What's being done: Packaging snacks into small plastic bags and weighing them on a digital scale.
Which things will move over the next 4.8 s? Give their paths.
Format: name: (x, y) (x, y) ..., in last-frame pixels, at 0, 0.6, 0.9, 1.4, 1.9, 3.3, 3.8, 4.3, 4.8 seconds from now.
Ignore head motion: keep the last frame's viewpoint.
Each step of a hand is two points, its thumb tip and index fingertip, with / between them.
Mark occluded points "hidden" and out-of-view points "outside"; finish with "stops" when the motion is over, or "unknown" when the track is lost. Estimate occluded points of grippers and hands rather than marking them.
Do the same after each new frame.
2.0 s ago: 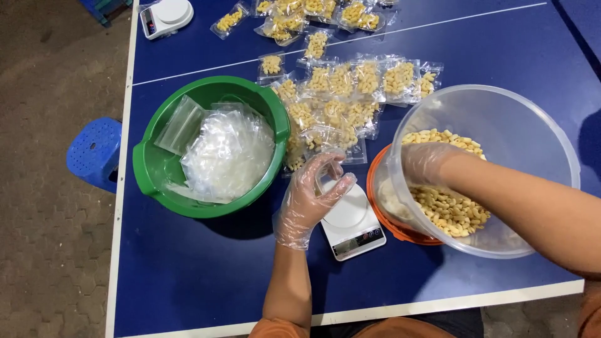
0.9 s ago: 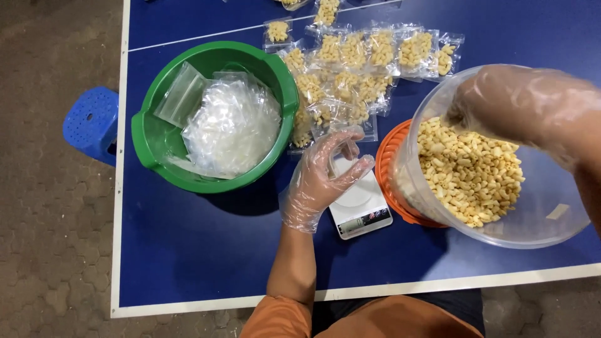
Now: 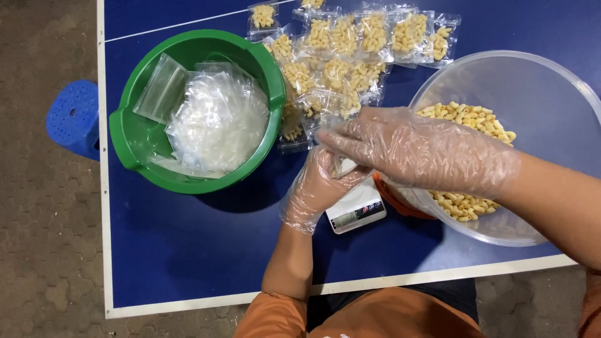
small clear zip bag for snacks: (342, 166) (343, 164) (343, 163) (344, 174) (343, 174) hidden hidden (339, 205) (320, 198)
left hand: (372, 166)/(363, 131) (370, 186)/(360, 156) (376, 169)/(362, 142) (374, 168)/(355, 159) (376, 173)/(357, 159) (379, 194)/(379, 158) (365, 198)/(371, 159) (350, 186)/(363, 154) (330, 169)/(332, 165)
right hand: (370, 151)/(333, 148) (347, 186)/(304, 162) (369, 170)/(344, 146) (456, 208)/(437, 199) (455, 174)/(449, 182) (358, 196)/(316, 183) (357, 198)/(316, 167) (336, 192)/(316, 148) (348, 199)/(324, 159)

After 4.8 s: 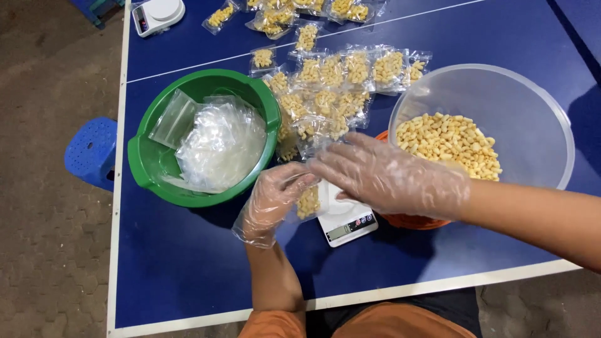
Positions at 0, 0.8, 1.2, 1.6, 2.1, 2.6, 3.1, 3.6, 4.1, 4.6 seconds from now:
small clear zip bag for snacks: (308, 198) (326, 211) (317, 215) (328, 209) (325, 198) (325, 197) (325, 197) (325, 197) (326, 197) (348, 223)
left hand: (317, 176)/(319, 173) (303, 180)/(309, 189) (289, 206)/(293, 208) (290, 204)/(297, 208) (292, 192)/(299, 203) (280, 190)/(297, 202) (282, 202)/(295, 209) (291, 203)/(298, 209) (305, 195)/(299, 189) (355, 221)/(344, 206)
right hand: (333, 200)/(311, 165) (361, 241)/(368, 209) (362, 241)/(365, 218) (352, 230)/(357, 202) (352, 226)/(354, 199) (361, 218)/(363, 192) (372, 213)/(370, 192) (365, 218)/(365, 197) (357, 222)/(354, 203) (354, 245)/(351, 217)

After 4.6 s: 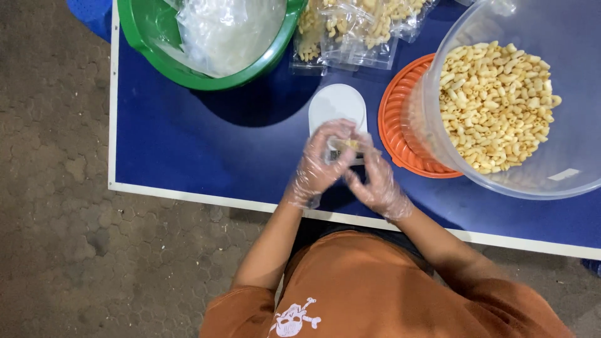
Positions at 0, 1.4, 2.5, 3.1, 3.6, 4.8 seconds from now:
small clear zip bag for snacks: (346, 147) (325, 176) (369, 200) (362, 202) (348, 163) (344, 117)
left hand: (352, 147)/(346, 128) (343, 178)/(344, 162) (391, 212)/(396, 185) (389, 221)/(393, 180) (357, 168)/(333, 115) (317, 115)/(307, 94)
right hand: (344, 170)/(351, 142) (478, 166)/(481, 178) (378, 208)/(365, 196) (378, 213)/(380, 222) (337, 192)/(353, 135) (341, 139)/(365, 100)

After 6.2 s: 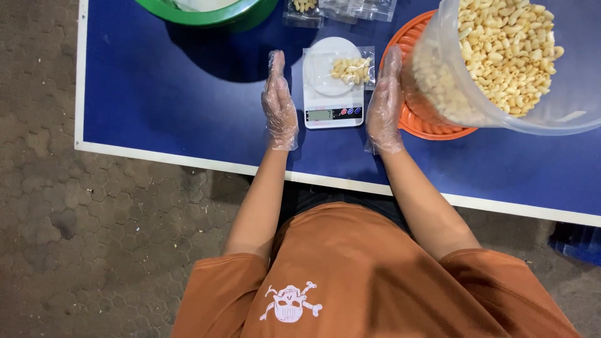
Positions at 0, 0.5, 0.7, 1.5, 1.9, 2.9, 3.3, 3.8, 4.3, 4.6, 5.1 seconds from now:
small clear zip bag for snacks: (342, 70) (343, 75) (357, 92) (324, 93) (329, 94) (340, 91) (345, 90) (342, 64) stops
left hand: (279, 80)/(278, 56) (325, 90)/(309, 57) (346, 99)/(335, 72) (355, 92)/(336, 86) (357, 97)/(344, 88) (410, 133)/(407, 114) (333, 69)/(323, 35) (307, 61)/(304, 37) (281, 66)/(277, 39) (286, 68)/(283, 40) (287, 70)/(287, 40)
right hand: (382, 80)/(394, 50) (372, 90)/(384, 61) (383, 106)/(390, 80) (490, 75)/(487, 74) (509, 59)/(500, 57) (383, 118)/(360, 106) (356, 112)/(382, 62) (367, 77)/(386, 50) (386, 77)/(401, 48) stops

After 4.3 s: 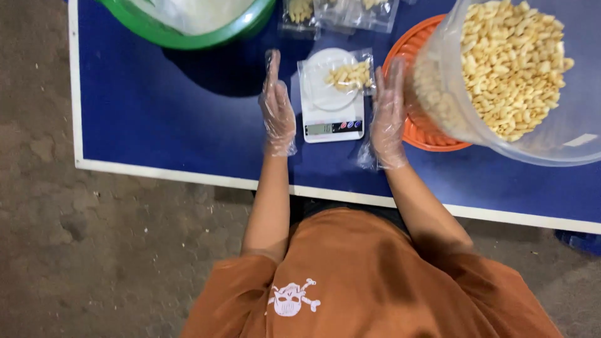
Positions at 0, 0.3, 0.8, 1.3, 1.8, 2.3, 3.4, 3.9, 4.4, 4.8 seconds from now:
small clear zip bag for snacks: (340, 76) (340, 76) (340, 76) (340, 76) (343, 75) (354, 83) (365, 152) (359, 152) (364, 150) (354, 140)
left hand: (279, 85)/(275, 57) (284, 89)/(280, 58) (285, 92)/(284, 58) (289, 90)/(289, 59) (321, 97)/(290, 56) (344, 103)/(326, 64) (369, 146)/(369, 131) (361, 127)/(350, 126) (357, 103)/(346, 114) (328, 101)/(323, 114)
right hand: (388, 95)/(402, 62) (390, 94)/(408, 65) (389, 97)/(404, 67) (387, 97)/(402, 68) (371, 97)/(387, 66) (377, 104)/(386, 74) (372, 150)/(365, 140) (368, 130)/(374, 127) (364, 117)/(366, 114) (364, 104)/(368, 104)

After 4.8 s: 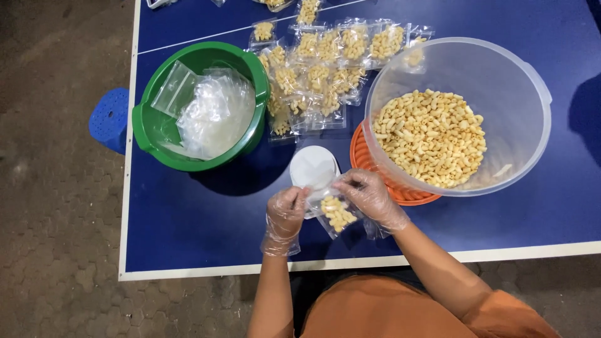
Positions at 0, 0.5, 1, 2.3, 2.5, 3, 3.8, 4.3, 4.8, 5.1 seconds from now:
small clear zip bag for snacks: (333, 211) (310, 111) (296, 69) (291, 63) stops
empty clear zip bag: hidden hidden hidden hidden (212, 102) (205, 84) (322, 180) (323, 181) (324, 188) (317, 194)
left hand: (304, 186)/(303, 196) (288, 134)/(293, 130) (292, 96)/(296, 89) (233, 113)/(192, 96) (219, 114)/(195, 103) (222, 93)/(192, 70) (320, 180)/(308, 154) (313, 199)/(294, 150) (355, 226)/(325, 154) (336, 208)/(318, 163)
right hand: (333, 182)/(337, 181) (331, 172)/(331, 171) (326, 177)/(329, 177) (325, 179)/(327, 175) (324, 179)/(327, 176) (326, 178)/(327, 175) (319, 220)/(357, 136) (311, 202)/(348, 126) (303, 213)/(325, 143) (317, 221)/(313, 177)

